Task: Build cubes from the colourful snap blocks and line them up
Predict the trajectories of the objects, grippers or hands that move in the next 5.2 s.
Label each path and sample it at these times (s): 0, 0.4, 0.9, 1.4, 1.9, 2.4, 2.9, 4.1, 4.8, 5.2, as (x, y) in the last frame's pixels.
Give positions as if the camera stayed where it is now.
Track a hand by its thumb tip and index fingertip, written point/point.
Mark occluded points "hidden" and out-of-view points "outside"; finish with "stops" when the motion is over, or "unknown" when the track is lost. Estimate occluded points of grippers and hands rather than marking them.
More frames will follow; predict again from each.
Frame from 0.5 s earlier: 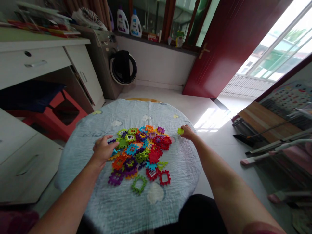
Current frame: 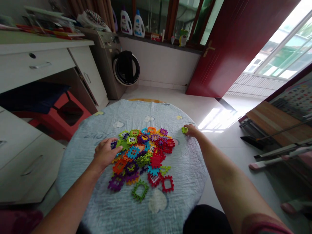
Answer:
left hand: (120, 146)/(117, 141) (123, 147)/(120, 141) (134, 154)/(132, 146) (132, 156)/(129, 146) (130, 157)/(129, 146) (132, 159)/(132, 147) (130, 168)/(131, 144) (129, 165)/(130, 159) (129, 165)/(131, 156) (130, 165)/(131, 156)
right hand: (187, 135)/(184, 127) (166, 132)/(167, 125) (152, 141)/(153, 137) (187, 133)/(185, 124) (186, 133)/(181, 125) (150, 131)/(151, 125) (133, 144)/(131, 144) (176, 155)/(172, 154) (174, 153)/(176, 150) (171, 154)/(165, 150)

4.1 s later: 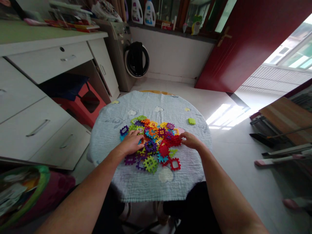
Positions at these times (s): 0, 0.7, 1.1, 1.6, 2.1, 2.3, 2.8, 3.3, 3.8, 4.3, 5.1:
left hand: (142, 145)/(143, 141) (143, 145)/(143, 139) (143, 145)/(143, 138) (143, 145)/(143, 139) (147, 142)/(146, 127) (153, 148)/(154, 132) (149, 145)/(147, 142) (153, 147)/(154, 140) (155, 153)/(157, 144) (153, 146)/(154, 138) (139, 134)/(140, 127)
right hand: (182, 141)/(178, 141) (181, 140)/(183, 138) (178, 139)/(173, 135) (171, 135)/(177, 127) (158, 143)/(150, 131) (159, 141)/(152, 139) (171, 144)/(170, 138) (170, 142)/(168, 136) (163, 146)/(162, 135) (168, 141)/(164, 140) (179, 133)/(177, 131)

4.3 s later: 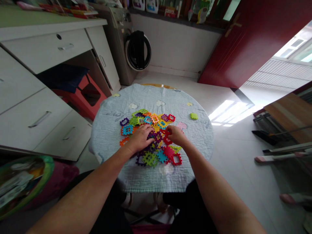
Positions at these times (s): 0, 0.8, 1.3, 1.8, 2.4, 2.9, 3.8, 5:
red snap block stack: hidden (180, 135) (175, 136) (188, 137) (181, 134) (180, 134) (184, 112) (184, 114)
left hand: (154, 139)/(156, 132) (141, 127)/(141, 121) (139, 128)/(136, 121) (138, 126)/(131, 120) (141, 126)/(134, 121) (141, 127)/(134, 121) (138, 127)/(134, 121) (138, 129)/(133, 121)
right hand: (169, 136)/(166, 134) (180, 128)/(179, 126) (176, 137)/(173, 138) (189, 139)/(190, 132) (182, 139)/(181, 132) (181, 139)/(179, 132) (184, 117)/(183, 111) (193, 120)/(191, 114)

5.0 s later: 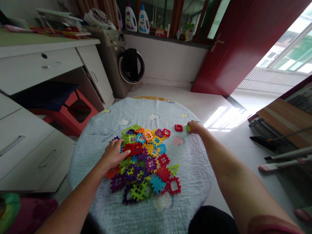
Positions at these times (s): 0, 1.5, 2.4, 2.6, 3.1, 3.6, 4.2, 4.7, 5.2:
yellow snap block stack: hidden hidden hidden hidden (163, 146) (163, 146) (173, 140) (171, 141) (168, 140)
left hand: (128, 149)/(123, 140) (131, 151)/(127, 141) (136, 158)/(138, 148) (133, 155)/(134, 150) (136, 157)/(137, 149) (132, 159)/(132, 149) stops
right hand: (190, 133)/(187, 126) (161, 141)/(158, 137) (146, 151)/(141, 149) (165, 152)/(158, 150) (177, 150)/(172, 148) (163, 163)/(165, 155) (175, 143)/(176, 136) (174, 142)/(170, 132) (167, 141)/(166, 135)

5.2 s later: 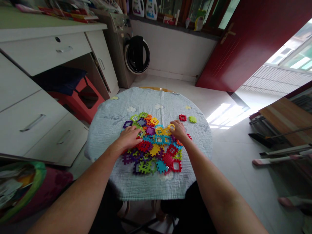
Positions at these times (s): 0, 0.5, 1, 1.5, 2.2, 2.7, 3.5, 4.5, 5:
yellow snap block stack: (172, 128) (172, 128) (172, 128) (174, 128) (172, 127) (172, 126) (173, 115) stops
left hand: (141, 140)/(141, 133) (141, 139)/(141, 133) (141, 139)/(141, 132) (141, 139)/(141, 132) (141, 139)/(141, 133) (141, 139)/(142, 132) (141, 138)/(141, 132) (140, 135)/(141, 130) (139, 133)/(139, 128)
right hand: (171, 129)/(170, 123) (163, 132)/(161, 130) (179, 130)/(180, 131) (174, 132)/(176, 127) (170, 131)/(173, 125) (170, 130)/(173, 125) (173, 120)/(172, 112) (179, 112)/(178, 105) (171, 120)/(171, 116)

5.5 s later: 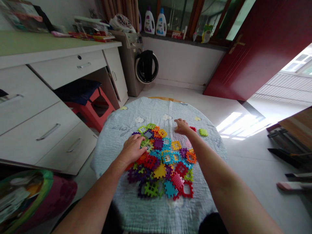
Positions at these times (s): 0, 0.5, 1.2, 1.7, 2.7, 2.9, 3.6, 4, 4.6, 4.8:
orange snap block stack: hidden hidden hidden (173, 144) (173, 142) (163, 134) (161, 132) (168, 127) stops
right hand: (175, 131)/(173, 122) (151, 134)/(147, 127) (158, 140)/(159, 131) (172, 151)/(170, 143) (171, 147)/(170, 137) (164, 138)/(162, 131) (161, 139)/(162, 131) (169, 130)/(169, 126) stops

